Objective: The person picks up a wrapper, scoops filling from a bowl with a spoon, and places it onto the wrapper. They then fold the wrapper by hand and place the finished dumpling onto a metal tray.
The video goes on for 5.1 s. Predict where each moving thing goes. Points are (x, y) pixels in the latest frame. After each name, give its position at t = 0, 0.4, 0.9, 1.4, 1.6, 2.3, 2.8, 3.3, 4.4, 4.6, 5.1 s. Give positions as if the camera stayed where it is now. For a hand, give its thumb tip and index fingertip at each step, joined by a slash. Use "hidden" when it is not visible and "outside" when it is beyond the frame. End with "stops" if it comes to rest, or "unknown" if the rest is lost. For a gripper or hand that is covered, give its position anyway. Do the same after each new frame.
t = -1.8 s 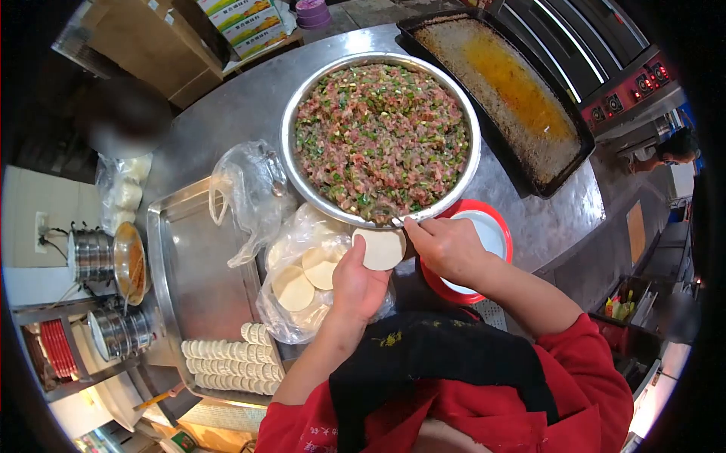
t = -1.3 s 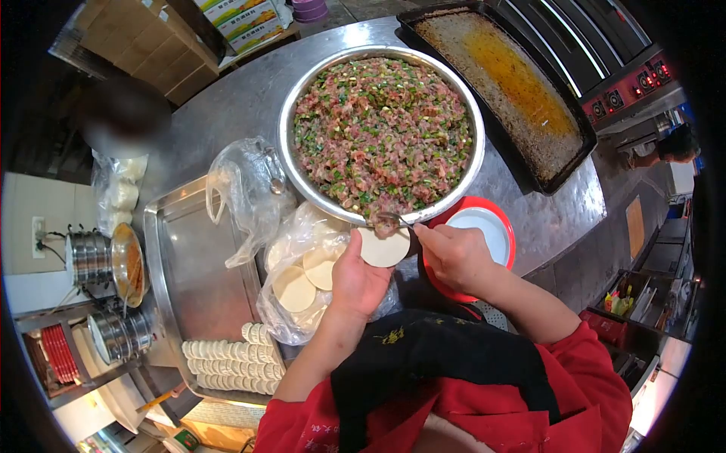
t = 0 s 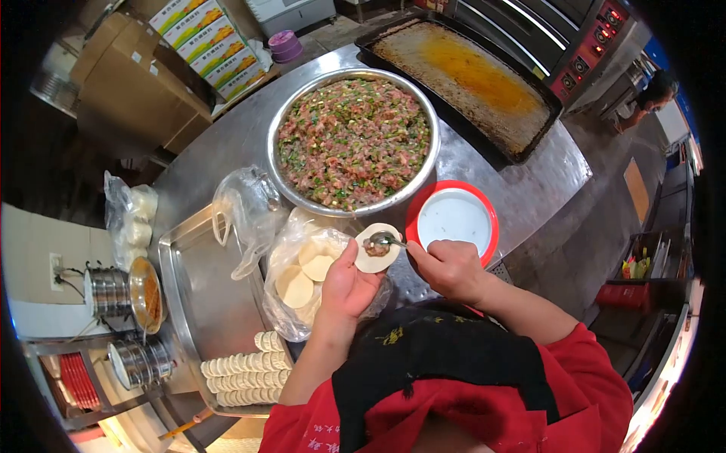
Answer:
metal spoon: (397, 242) (451, 267) (485, 241) (464, 249) (454, 253) (457, 246) (413, 293) (432, 268) (431, 237) (428, 234) (419, 223)
round dumpling wrapper: (377, 248) (415, 271) (424, 254) (430, 263) (428, 273) (419, 287) (420, 270) (418, 296) (410, 265) (407, 260) (399, 253)
left hand: (349, 238)/(378, 230) (397, 247)/(427, 251) (402, 237)/(429, 232) (398, 242)/(430, 238) (385, 245)/(431, 246) (371, 259)/(426, 265) (366, 257)/(424, 251) (420, 305)/(425, 281) (414, 279)/(412, 261) (411, 274)/(408, 256) (408, 261)/(406, 244)
right hand: (426, 263)/(413, 246) (475, 285)/(467, 272) (491, 261)/(493, 257) (481, 260)/(473, 255) (473, 262)/(467, 257) (477, 254)/(473, 251) (427, 302)/(431, 293) (436, 292)/(436, 291) (426, 278)/(432, 267) (423, 269)/(434, 262) (419, 247)/(421, 241)

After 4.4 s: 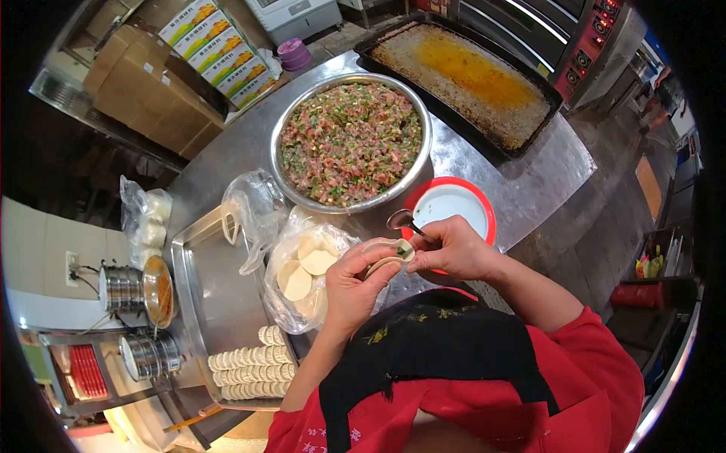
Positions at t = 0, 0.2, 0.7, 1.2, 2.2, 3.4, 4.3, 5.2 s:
metal spoon: (414, 228) (412, 225) (402, 214) (394, 224) (396, 227) (411, 233) (400, 237) (393, 238)
round dumpling wrapper: (392, 255) (390, 250) (383, 243) (382, 239) (392, 246) (403, 248) (399, 255) (396, 250)
left hand: (397, 268)/(394, 250) (394, 264)/(391, 246) (391, 251)/(389, 235) (384, 244)/(384, 233) (397, 251)/(396, 241) (400, 254)/(400, 243) (400, 258)/(398, 251) (397, 260)/(396, 248)
right hand: (408, 267)/(417, 258) (406, 259)/(419, 253) (401, 237)/(405, 232) (397, 247)/(404, 237) (404, 248)/(408, 237) (414, 251)/(421, 243) (406, 256)/(412, 245) (403, 254)/(407, 244)

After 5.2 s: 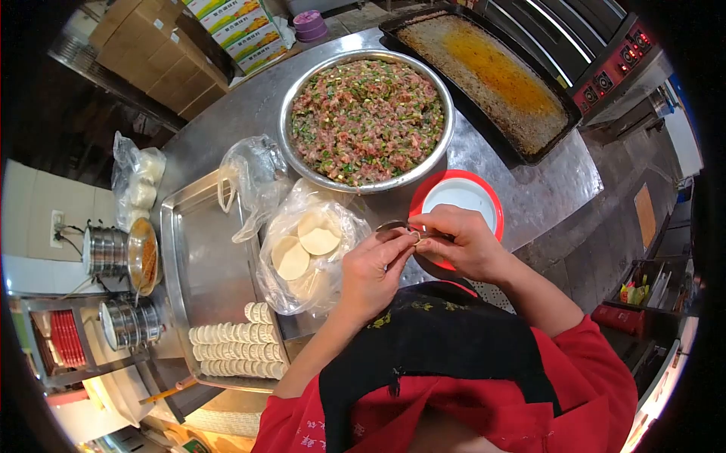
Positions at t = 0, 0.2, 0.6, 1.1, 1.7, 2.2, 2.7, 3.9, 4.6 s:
metal spoon: (411, 228) (411, 228) (402, 233) (404, 241) (392, 263) (371, 260) (306, 305) (312, 254) (283, 275)
round dumpling wrapper: (413, 240) (412, 244) (411, 250) (416, 261) (412, 286) (328, 313) (308, 316) (241, 314) (242, 311)
left hand: (411, 250)/(413, 238) (408, 248)/(411, 237) (397, 248)/(390, 238) (400, 261)/(399, 246) (408, 282)/(402, 254) (344, 316)/(324, 296) (317, 318)/(311, 296) (240, 312)/(238, 303) (288, 303)/(287, 297)
right hand: (420, 246)/(425, 236) (417, 245)/(423, 236) (410, 248)/(410, 237) (414, 259)/(416, 247) (406, 275)/(398, 263) (368, 283)/(366, 274) (315, 315)/(315, 308) (313, 269)/(319, 264) (289, 280)/(294, 271)

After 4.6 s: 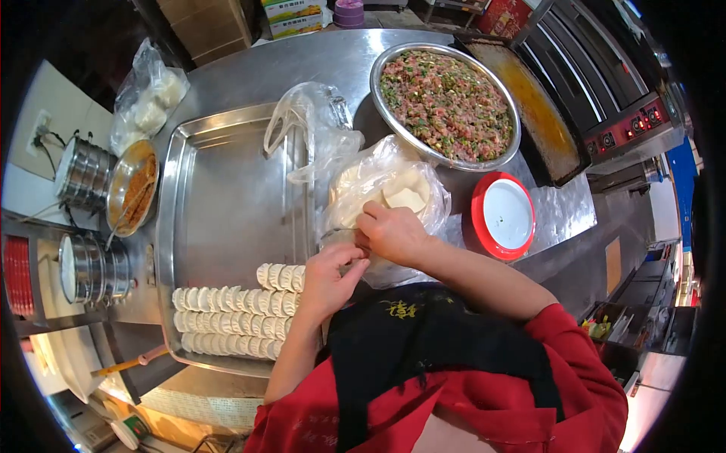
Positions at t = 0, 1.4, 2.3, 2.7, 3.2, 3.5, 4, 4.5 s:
metal spoon: (354, 231) (448, 139) (475, 171) (478, 167) (478, 164) (477, 176) (483, 183) (524, 225)
round dumpling wrapper: (369, 212) (457, 195) (452, 182) (453, 182) (453, 182) (454, 186) (456, 192) (483, 204)
left hand: (364, 263)/(363, 256) (447, 180)/(454, 178) (429, 163)/(445, 160) stops
right hand: (362, 237)/(369, 229) (474, 150)/(469, 139) (493, 193)/(488, 173) (492, 191)/(490, 173) (490, 192)/(490, 172) (490, 200)/(487, 178) (496, 210)/(494, 190) (528, 241)/(528, 239)

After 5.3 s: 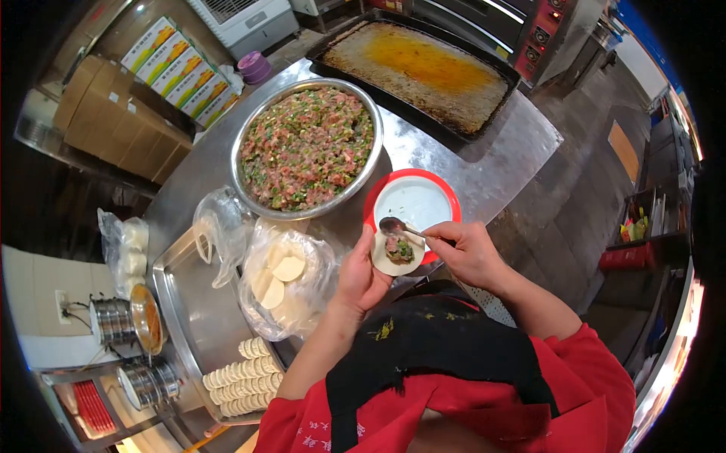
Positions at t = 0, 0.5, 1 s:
metal spoon: (413, 232) (392, 236) (383, 229)
round dumpling wrapper: (397, 250) (375, 253) (373, 240)
left hand: (362, 225)/(396, 220) (336, 234)/(373, 228) (335, 228)/(370, 215)
right hand: (430, 239)/(425, 234) (412, 240)/(407, 238) (401, 244)/(404, 233)

